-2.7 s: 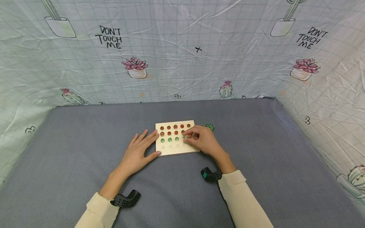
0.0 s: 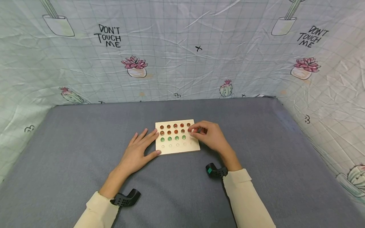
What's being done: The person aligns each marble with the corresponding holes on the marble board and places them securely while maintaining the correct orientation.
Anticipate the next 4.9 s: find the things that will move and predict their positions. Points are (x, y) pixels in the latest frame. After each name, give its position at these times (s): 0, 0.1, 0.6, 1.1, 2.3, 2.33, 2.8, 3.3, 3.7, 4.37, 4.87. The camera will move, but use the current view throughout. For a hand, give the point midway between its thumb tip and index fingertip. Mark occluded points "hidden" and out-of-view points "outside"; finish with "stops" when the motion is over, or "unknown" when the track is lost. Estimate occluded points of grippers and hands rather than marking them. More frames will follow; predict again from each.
green glass marble: hidden hidden hidden hidden (210, 128) (210, 128) (210, 128) (210, 128) (208, 125) (203, 128) (201, 129)
right hand: (189, 133) (191, 131) (202, 127) (209, 126) (208, 129) (208, 129) (208, 130) (208, 129) (207, 126) (203, 129) (199, 131)

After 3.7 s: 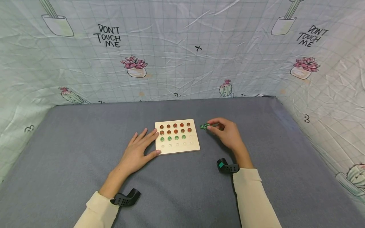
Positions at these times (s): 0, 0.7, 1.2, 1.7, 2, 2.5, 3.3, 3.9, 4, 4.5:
green glass marble: (208, 125) (203, 127) (201, 129) (197, 131) (196, 129) (194, 130) (192, 133) stops
right hand: (207, 126) (202, 129) (198, 130) (195, 132) (193, 131) (192, 132) (190, 133) stops

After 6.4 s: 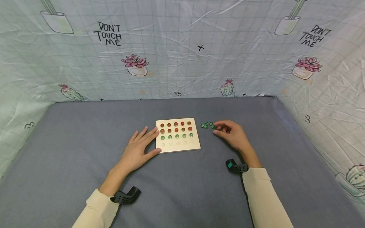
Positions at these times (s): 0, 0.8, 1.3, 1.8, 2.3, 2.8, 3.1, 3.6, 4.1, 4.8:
green glass marble: (214, 127) (214, 128) (214, 129) (213, 130) (213, 131) (212, 129) (209, 127) (200, 130) (189, 133) (175, 140)
right hand: (213, 129) (213, 130) (213, 130) (212, 130) (211, 132) (210, 130) (208, 129) (198, 131) (187, 135) (173, 141)

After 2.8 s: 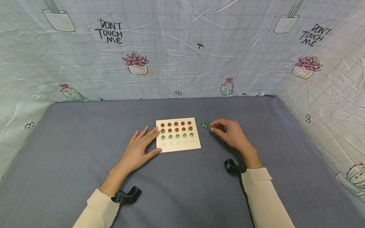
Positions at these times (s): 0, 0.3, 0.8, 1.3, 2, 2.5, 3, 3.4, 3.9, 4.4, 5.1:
green glass marble: (212, 128) (209, 126) (200, 129) (189, 132) (175, 138) (168, 140) (165, 143) stops
right hand: (210, 129) (208, 127) (198, 129) (187, 133) (173, 139) (165, 141) (162, 144) stops

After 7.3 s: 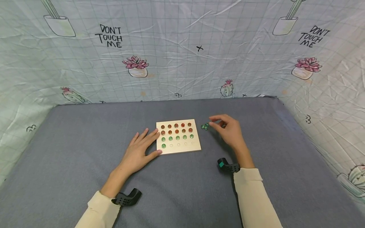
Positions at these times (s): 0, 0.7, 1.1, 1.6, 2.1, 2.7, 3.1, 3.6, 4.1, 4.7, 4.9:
green glass marble: (206, 129) (206, 129) (205, 130) (206, 130) (206, 129) (206, 130) (206, 130) (205, 129) (201, 129) (195, 130) (191, 131)
right hand: (209, 122) (205, 129) (204, 130) (204, 131) (205, 131) (205, 131) (205, 131) (203, 130) (199, 130) (192, 131) (189, 132)

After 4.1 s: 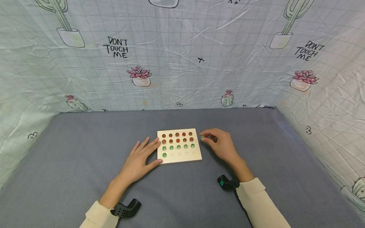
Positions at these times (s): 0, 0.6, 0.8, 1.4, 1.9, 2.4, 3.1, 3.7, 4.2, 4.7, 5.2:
green glass marble: (202, 136) (196, 137) (192, 138) (183, 143) (176, 148) (173, 150) (172, 153) stops
right hand: (200, 138) (193, 139) (190, 139) (180, 145) (174, 150) (172, 152) (170, 155) (170, 154) (170, 154) (173, 148) (184, 139)

